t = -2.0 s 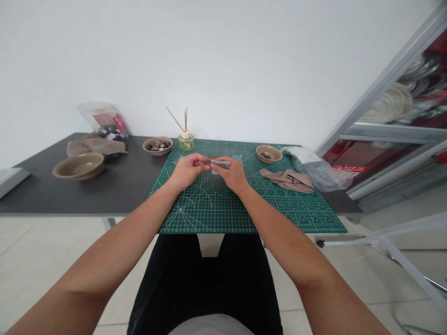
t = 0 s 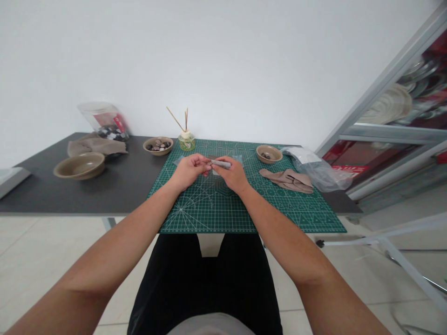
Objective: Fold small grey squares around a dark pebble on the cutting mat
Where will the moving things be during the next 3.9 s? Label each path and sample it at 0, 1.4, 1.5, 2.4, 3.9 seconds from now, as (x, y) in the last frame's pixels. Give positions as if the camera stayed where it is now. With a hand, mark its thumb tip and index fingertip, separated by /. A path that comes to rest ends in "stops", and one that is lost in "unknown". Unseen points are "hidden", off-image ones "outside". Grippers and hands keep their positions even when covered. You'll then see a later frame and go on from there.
small light grey square sheet: (221, 165) (211, 182) stops
dark pebble: (210, 163) (210, 162) (209, 165) (210, 168) (211, 175)
left hand: (214, 168)/(209, 163) (211, 166)/(206, 161) (211, 169)/(208, 163) (212, 171)/(207, 169) (207, 180)/(208, 175)
right hand: (212, 166)/(213, 164) (212, 164)/(212, 162) (210, 165)/(211, 163) (210, 168)/(211, 165) (209, 181)/(211, 176)

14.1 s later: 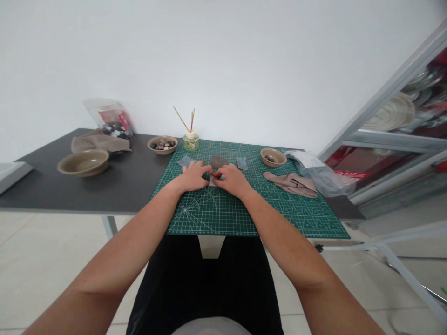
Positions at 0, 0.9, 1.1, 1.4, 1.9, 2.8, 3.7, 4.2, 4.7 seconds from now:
small light grey square sheet: (212, 181) (212, 182) (213, 181) (212, 181) (212, 182) (212, 181) (219, 179) (219, 171) (218, 173)
dark pebble: (214, 176) (212, 178) (214, 176) (214, 178) (217, 177) (214, 176) (211, 176) (208, 161) (205, 165)
left hand: (207, 182)/(211, 177) (209, 182)/(211, 178) (206, 182)/(211, 177) (207, 182)/(211, 177) (207, 183)/(211, 176) (206, 182)/(210, 177) (211, 181)/(214, 180) (209, 163)/(209, 160) (205, 167)/(205, 166)
right hand: (214, 180)/(215, 180) (210, 183)/(212, 182) (215, 179)/(217, 179) (213, 182)/(215, 182) (216, 182)/(217, 182) (214, 180)/(213, 178) (214, 185)/(218, 175) (217, 174)/(219, 172) (216, 175)/(216, 174)

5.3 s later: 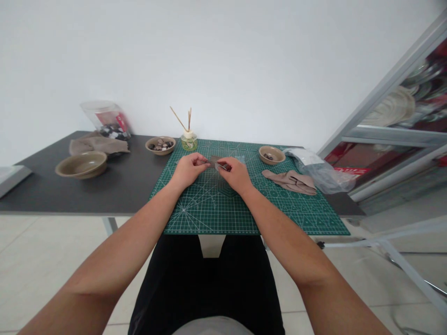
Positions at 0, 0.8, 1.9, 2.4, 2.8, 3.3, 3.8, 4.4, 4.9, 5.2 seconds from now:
small light grey square sheet: (221, 167) (211, 163) stops
right hand: (218, 167)/(215, 164) (215, 172)/(204, 161) (217, 171)/(208, 159) stops

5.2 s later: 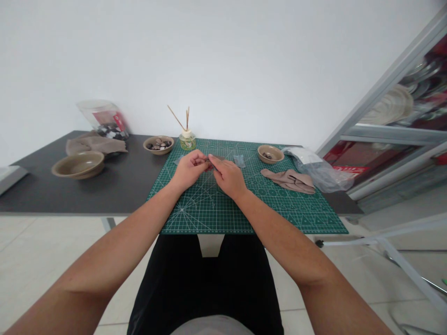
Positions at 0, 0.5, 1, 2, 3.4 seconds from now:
right hand: (215, 170)/(206, 156) (215, 169)/(207, 157) (219, 166)/(212, 156) (216, 169)/(211, 167) (211, 170)/(211, 171)

